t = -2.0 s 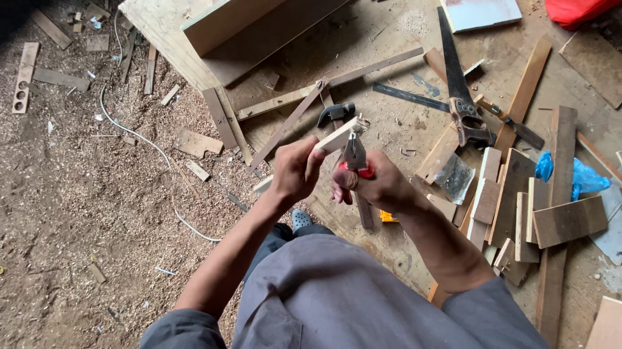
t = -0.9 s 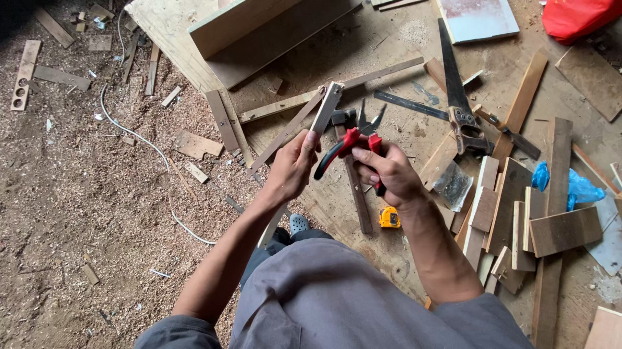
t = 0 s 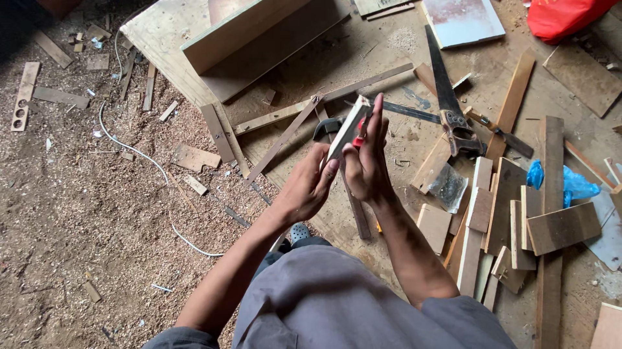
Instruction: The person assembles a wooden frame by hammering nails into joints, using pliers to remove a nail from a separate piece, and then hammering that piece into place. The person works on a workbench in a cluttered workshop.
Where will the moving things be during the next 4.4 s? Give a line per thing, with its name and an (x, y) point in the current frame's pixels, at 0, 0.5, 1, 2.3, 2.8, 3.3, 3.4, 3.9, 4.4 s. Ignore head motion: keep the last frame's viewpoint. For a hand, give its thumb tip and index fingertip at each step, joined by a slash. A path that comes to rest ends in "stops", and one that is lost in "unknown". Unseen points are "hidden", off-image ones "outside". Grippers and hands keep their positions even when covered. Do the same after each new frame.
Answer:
long pale wooden strip: (324, 167) (316, 174) (317, 171) (297, 190) (299, 191) (295, 190) (296, 189) (308, 175) (287, 176)
red-handled pliers: (362, 136) (358, 137) (357, 145) (353, 140) (354, 148) (346, 148) (344, 151) (350, 163) (351, 163)
left hand: (335, 162)/(334, 158) (341, 177)/(347, 176) (330, 154)/(325, 164) (307, 160)/(311, 187) (308, 163)/(313, 187) (308, 161)/(310, 183) (309, 163)/(322, 173) (317, 175)/(321, 185) (315, 155)/(314, 166)
right hand: (347, 142)/(381, 99) (346, 139)/(376, 102) (337, 149)/(354, 141) (348, 152)/(344, 148) (352, 156)/(352, 158) (350, 153)/(339, 155) (345, 154)/(334, 158) (338, 170)/(326, 177) (327, 169)/(331, 178)

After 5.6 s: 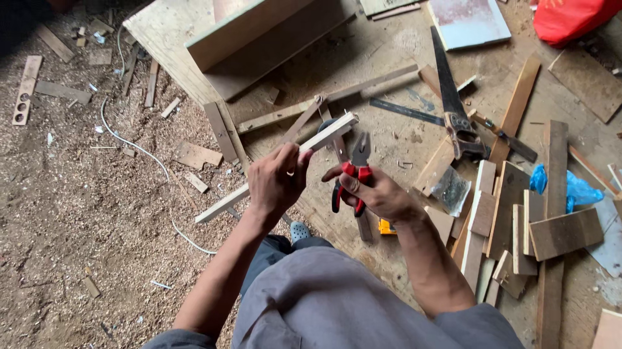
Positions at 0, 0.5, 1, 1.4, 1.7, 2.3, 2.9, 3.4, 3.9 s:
long pale wooden strip: (278, 168) (275, 173) (280, 168) (299, 168) (306, 169) (282, 166) (289, 169) (279, 163) (281, 157)
red-handled pliers: (355, 173) (351, 170) (353, 177) (356, 188) (354, 188) (347, 164) (379, 175) (355, 163) (362, 160)
left hand: (310, 152)/(296, 158) (310, 161)/(296, 164) (312, 161)/(296, 164) (313, 164)/(305, 175) (316, 164)/(321, 175) (311, 157)/(297, 158) (299, 162)/(303, 162) (276, 128)/(292, 145) (294, 143)/(288, 145)
right hand: (340, 177)/(323, 180) (340, 174)/(329, 182) (334, 185)/(338, 201) (331, 200)/(340, 213) (332, 204)/(340, 215) (329, 169)/(325, 185) (350, 181)/(351, 197) (350, 171)/(360, 152) (357, 164)/(367, 150)

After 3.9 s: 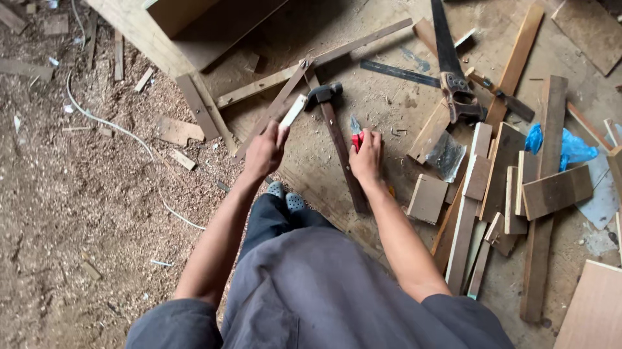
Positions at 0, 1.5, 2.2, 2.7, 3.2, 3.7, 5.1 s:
long pale wooden strip: (272, 142) (289, 130) (297, 126) (297, 118) (300, 120) (299, 120) (260, 168)
claw hammer with wooden handle: (341, 147) (372, 56) (340, 54) (351, 78) (343, 59) (373, 103) (361, 116)
left hand: (286, 127)/(279, 129) (298, 134)/(299, 118) (299, 131)/(297, 119) (299, 127)/(294, 113) (294, 134)/(296, 118) (298, 134)/(296, 118) (303, 123)/(300, 107)
right hand: (353, 144)/(363, 128) (354, 23)/(350, 46) outside/(330, 27) (341, 43)/(335, 73) (342, 0)/(341, 30) (369, 75)/(366, 97) (399, 83)/(389, 113)

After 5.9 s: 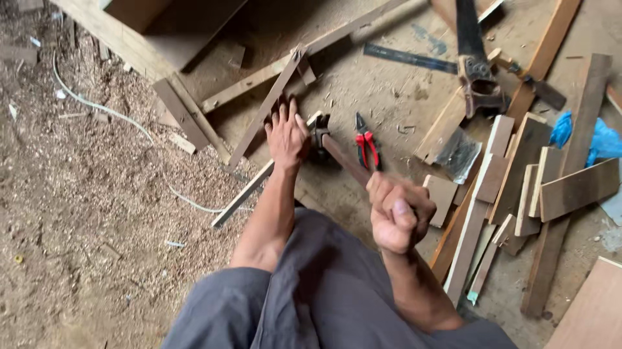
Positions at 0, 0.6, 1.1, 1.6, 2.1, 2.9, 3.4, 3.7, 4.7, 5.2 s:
long pale wooden strip: (268, 169) (269, 167) (265, 170) (350, 173) (386, 199) (338, 195) (268, 180) (265, 167) (302, 133) (303, 132)
claw hammer with wooden handle: (363, 177) (367, 200) (383, 216) (483, 275) (530, 299) (550, 299) (447, 264) (393, 246) (357, 99) (354, 55)
short pale wooden block: (439, 199) (439, 199) (439, 199) (439, 199) (457, 203) (423, 167) (326, 136) (313, 136) stops
left hand: (298, 119)/(289, 98) (299, 117)/(291, 95) (296, 119)/(292, 123) (413, 144)/(402, 147) (464, 213)/(452, 179) (414, 192)/(416, 137) (325, 135)/(307, 115) (320, 127)/(315, 110) (301, 141)/(308, 129) (305, 138)/(308, 129)
right hand: (397, 204)/(393, 218) (395, 254)/(397, 255) (410, 253)/(405, 258) (508, 308)/(485, 312) (570, 320)/(541, 329) (610, 308)/(574, 323) (499, 263)/(472, 287) (439, 250)/(418, 278) (399, 6)/(385, 57) outside

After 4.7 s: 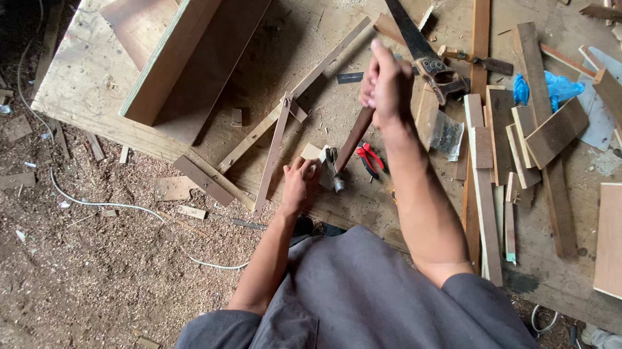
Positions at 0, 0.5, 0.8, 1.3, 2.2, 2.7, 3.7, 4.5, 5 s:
long pale wooden strip: (313, 167) (313, 166) (315, 164) (281, 240) (322, 166) (296, 208) (469, 171) (385, 172) (319, 212)
claw hammer with wooden handle: (364, 118) (339, 90) (338, 95) (345, 128) (369, 170) (406, 157) (579, 181) (506, 139) (391, 133)
flat brown wooden slat: (427, 116) (427, 116) (427, 116) (427, 116) (427, 116) (427, 116) (421, 124) (333, 208) (327, 188)
left hand: (314, 173)/(317, 161) (317, 170)/(317, 161) (317, 170)/(318, 160) (315, 160)/(307, 151) (313, 162)/(304, 144) (333, 170)/(324, 154) (438, 153)/(412, 133) (332, 231)/(318, 201) (309, 219)/(300, 185)
right hand: (376, 43)/(377, 81) outside/(338, 16) outside/(338, 29) (347, 66)/(350, 100) (391, 155)/(390, 178) (416, 111)/(408, 134) outside/(609, 185) (576, 93)/(535, 138) (418, 79)/(409, 121)

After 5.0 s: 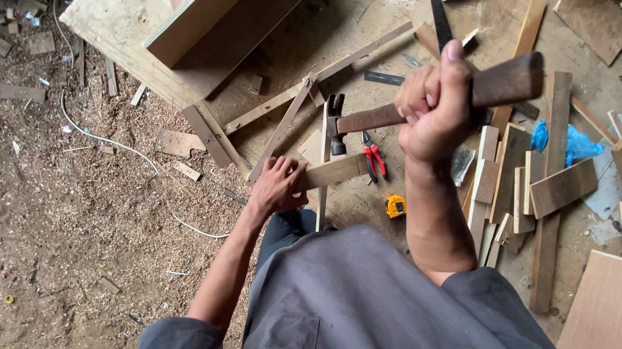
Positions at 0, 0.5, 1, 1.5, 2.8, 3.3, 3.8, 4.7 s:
long pale wooden strip: (323, 170) (315, 160) (305, 121) (273, 175) (271, 169) (265, 183) (268, 183) (272, 176)
claw hammer with wooden handle: (418, 109) (393, 65) (387, 67) (373, 104) (362, 92) (350, 92) (348, 98) (344, 122)
flat brown wooden slat: (328, 174) (326, 141) (320, 141) (310, 164) (324, 157) (320, 163) (326, 160) (323, 156)
left hand: (303, 197)/(304, 161) (330, 165)/(297, 133) (305, 158)/(291, 133) (308, 177)/(296, 147) (328, 154)/(313, 128) (326, 160)/(310, 132) (315, 129)/(307, 110) (314, 125)/(307, 110)
right hand: (463, 55)/(438, 102) (431, 2)/(415, 44) (418, 10)/(406, 48) (388, 45)/(384, 81) (373, 33)/(373, 68) (348, 35)/(354, 69) (347, 52)/(349, 84) (342, 114)/(348, 129)

